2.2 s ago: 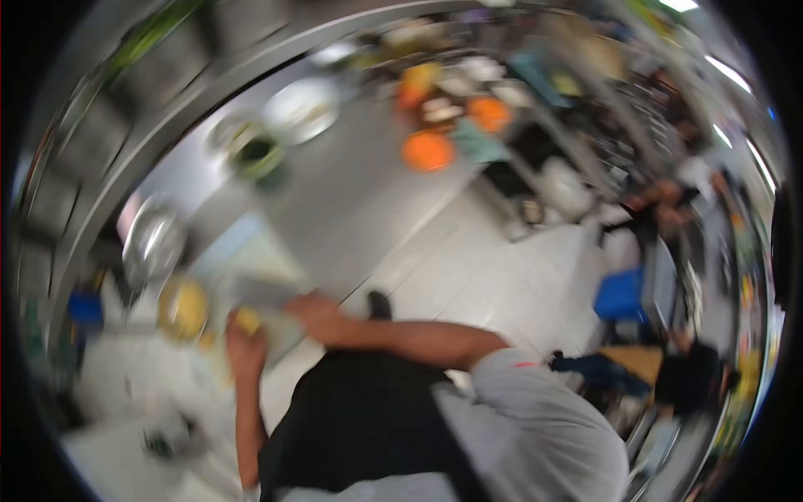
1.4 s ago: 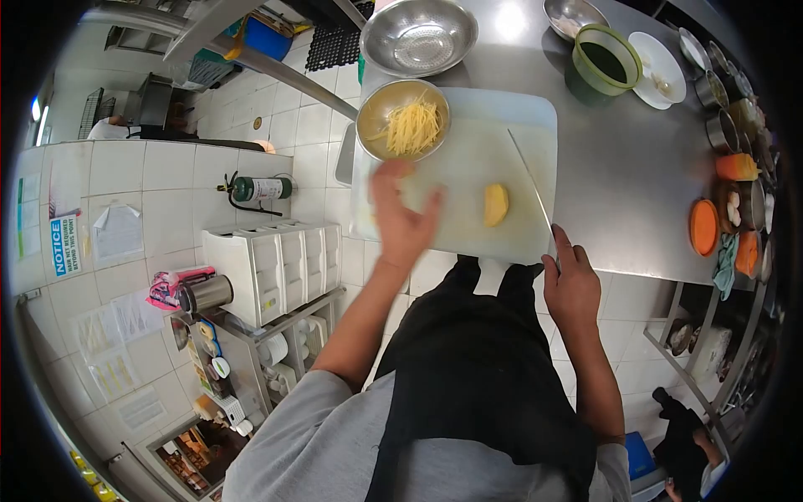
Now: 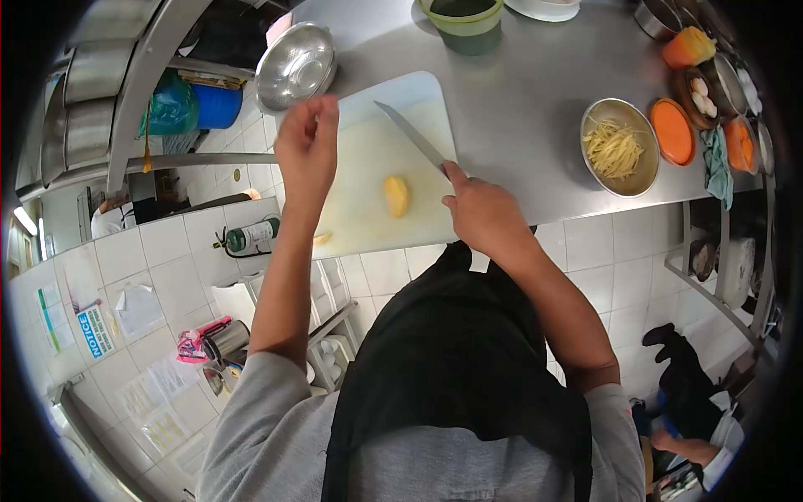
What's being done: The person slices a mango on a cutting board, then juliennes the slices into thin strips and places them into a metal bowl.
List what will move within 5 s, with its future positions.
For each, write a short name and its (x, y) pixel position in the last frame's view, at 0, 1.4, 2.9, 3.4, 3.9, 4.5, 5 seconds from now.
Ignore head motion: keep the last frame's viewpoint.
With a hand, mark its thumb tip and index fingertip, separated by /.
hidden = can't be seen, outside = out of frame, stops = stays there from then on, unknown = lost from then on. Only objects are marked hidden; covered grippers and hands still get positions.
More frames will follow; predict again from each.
large steel knife: (423, 146) (514, 225) (439, 212) (426, 210) (456, 201) (451, 202) (449, 201)
peeled yellow mango: (395, 196) hidden (391, 195) (390, 188) (413, 202) (419, 196) (422, 195)
left hand: (332, 109)/(332, 106) (405, 179)/(407, 173) (392, 206)/(379, 182) (391, 202)/(380, 171) (413, 220)/(406, 190) (426, 216)/(413, 182) (427, 211)/(416, 185)
right hand: (451, 202)/(453, 168) (510, 274)/(518, 250) (457, 260)/(462, 239) (454, 255)/(459, 235) (481, 251)/(484, 236) (481, 256)/(483, 241) (485, 262)/(484, 245)

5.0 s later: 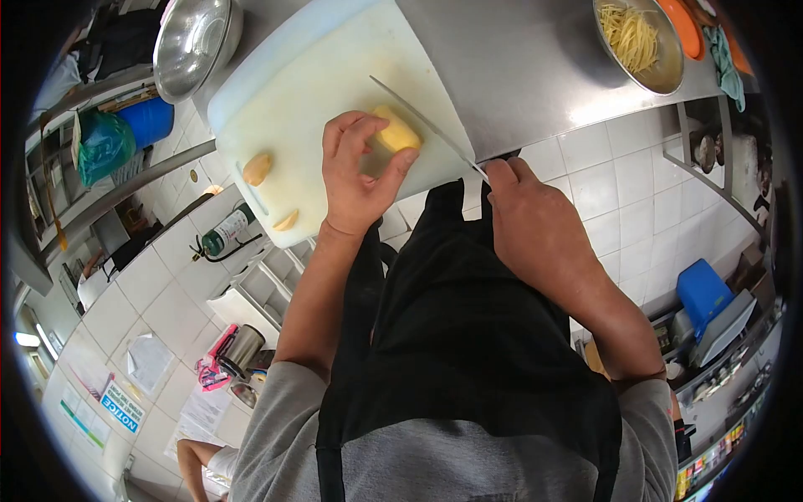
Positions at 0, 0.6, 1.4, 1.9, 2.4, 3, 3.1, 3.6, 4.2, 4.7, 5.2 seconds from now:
large steel knife: (437, 131) (435, 133) (443, 151) (440, 157) (407, 108) (514, 130) (517, 139) (464, 145) (484, 156) (480, 130) (439, 132)
peeled yellow mango: (397, 132) (399, 130) (397, 137) (398, 137) (394, 139) (399, 147) (399, 147) (399, 147) (399, 147) (415, 129) (405, 132)
thin mango offcut: hidden hidden hidden hidden hidden (401, 88) (410, 87) (100, 286) hidden hidden hidden
left hand: (409, 151)/(384, 121) (410, 151)/(389, 119) (399, 151)/(380, 134) (400, 149)/(378, 136) (398, 150)/(379, 137) (403, 100)/(390, 77) (406, 99)/(397, 81) (99, 290)/(94, 292) (356, 217)/(315, 184) (435, 159)/(409, 115) (417, 156)/(393, 116)
right hand: (508, 205)/(501, 181) (508, 202)/(502, 179) (500, 223)/(501, 208) (493, 237)/(492, 217) (445, 165)/(454, 152) (539, 195)/(550, 185) (538, 201)/(548, 190) (496, 204)/(501, 178) (516, 211)/(519, 188) (526, 193)/(533, 171) (506, 196)/(500, 173)

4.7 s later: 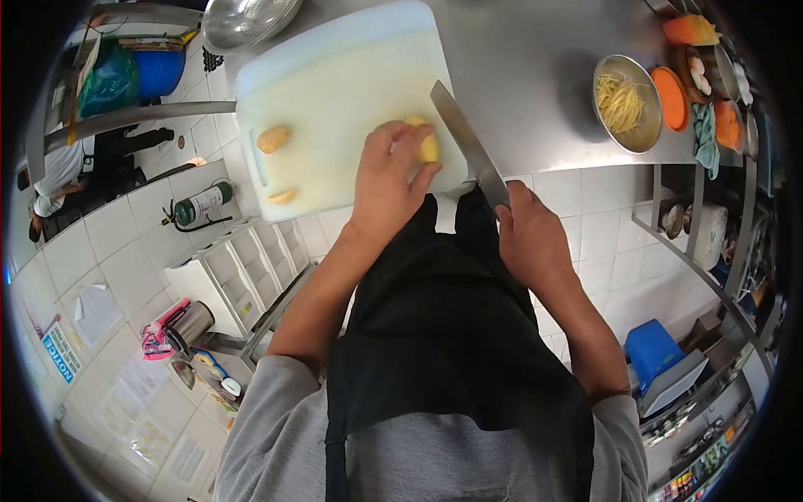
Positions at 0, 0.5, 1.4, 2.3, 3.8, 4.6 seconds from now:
large steel knife: (476, 153) (443, 148) (434, 167) (402, 131) (406, 133) (410, 144)
peeled yellow mango: (424, 141) (414, 141) (396, 139) stops
left hand: (433, 169)/(425, 127) (419, 163)/(410, 125) (393, 160)/(394, 130) (403, 158)/(397, 128) (406, 156)/(396, 129) (400, 157)/(393, 130)
right hand: (502, 210)/(511, 193) (486, 208)/(484, 190) (492, 236)/(493, 216) (447, 194)/(452, 174) (458, 197)/(455, 181) (466, 214)/(462, 196)

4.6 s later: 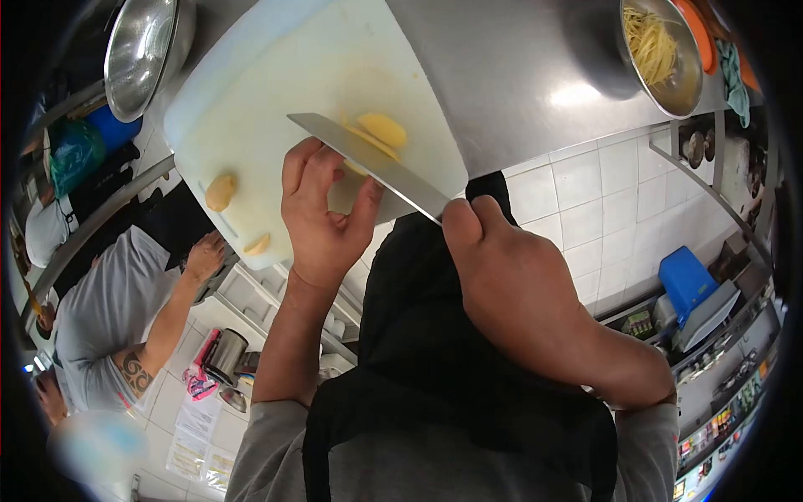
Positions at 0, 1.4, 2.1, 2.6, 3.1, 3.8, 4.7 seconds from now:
large steel knife: (379, 166) (389, 167) (378, 157) (372, 158) (367, 153) (392, 192) (371, 170)
right hand: (477, 249)/(467, 229) (483, 252)/(476, 230) (459, 233)/(416, 159) (448, 238)/(420, 163) (465, 230)/(442, 186) (472, 274)/(483, 242) (462, 250)/(456, 225)

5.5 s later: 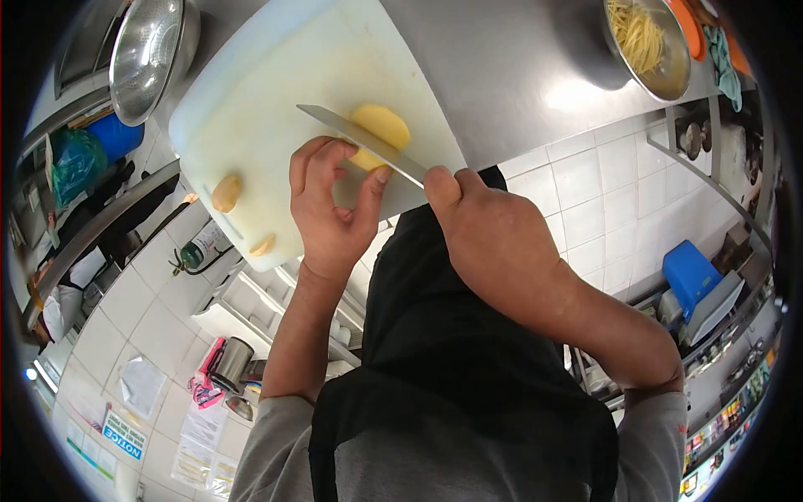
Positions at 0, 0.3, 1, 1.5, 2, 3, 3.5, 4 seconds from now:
large steel knife: (371, 144) (391, 182) (385, 167) (390, 183) (377, 160) (391, 177) (387, 165) (377, 174)
right hand: (459, 213)/(451, 196) (484, 257)/(478, 238) (467, 243)/(471, 224) (480, 261)/(477, 238) (470, 239)/(461, 218) (485, 256)/(478, 240) (474, 237)/(468, 218) (473, 253)/(465, 229)

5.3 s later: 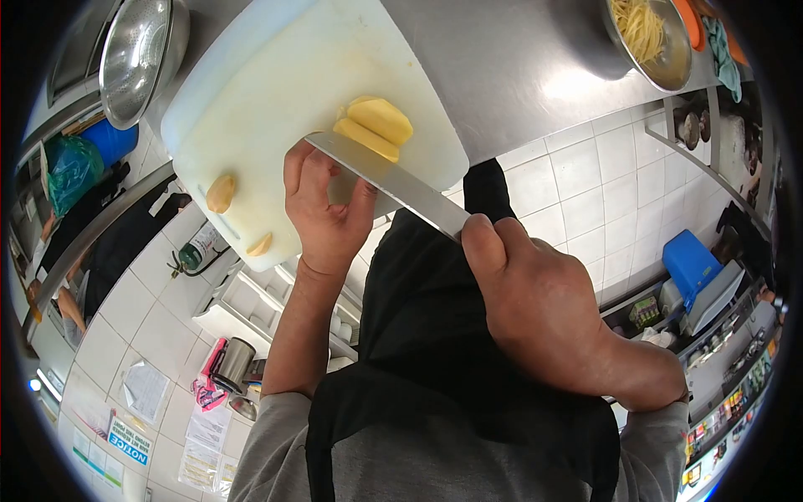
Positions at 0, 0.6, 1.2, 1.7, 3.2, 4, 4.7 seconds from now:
large steel knife: (394, 183) (392, 170) (375, 153) (378, 156) (374, 146) (414, 153) (387, 182)
right hand: (493, 261)/(485, 237) (488, 250)/(484, 229) (457, 223)/(409, 148) (483, 235)/(452, 189) (469, 224)/(453, 195) (499, 231)/(485, 195) (492, 265)/(469, 223)

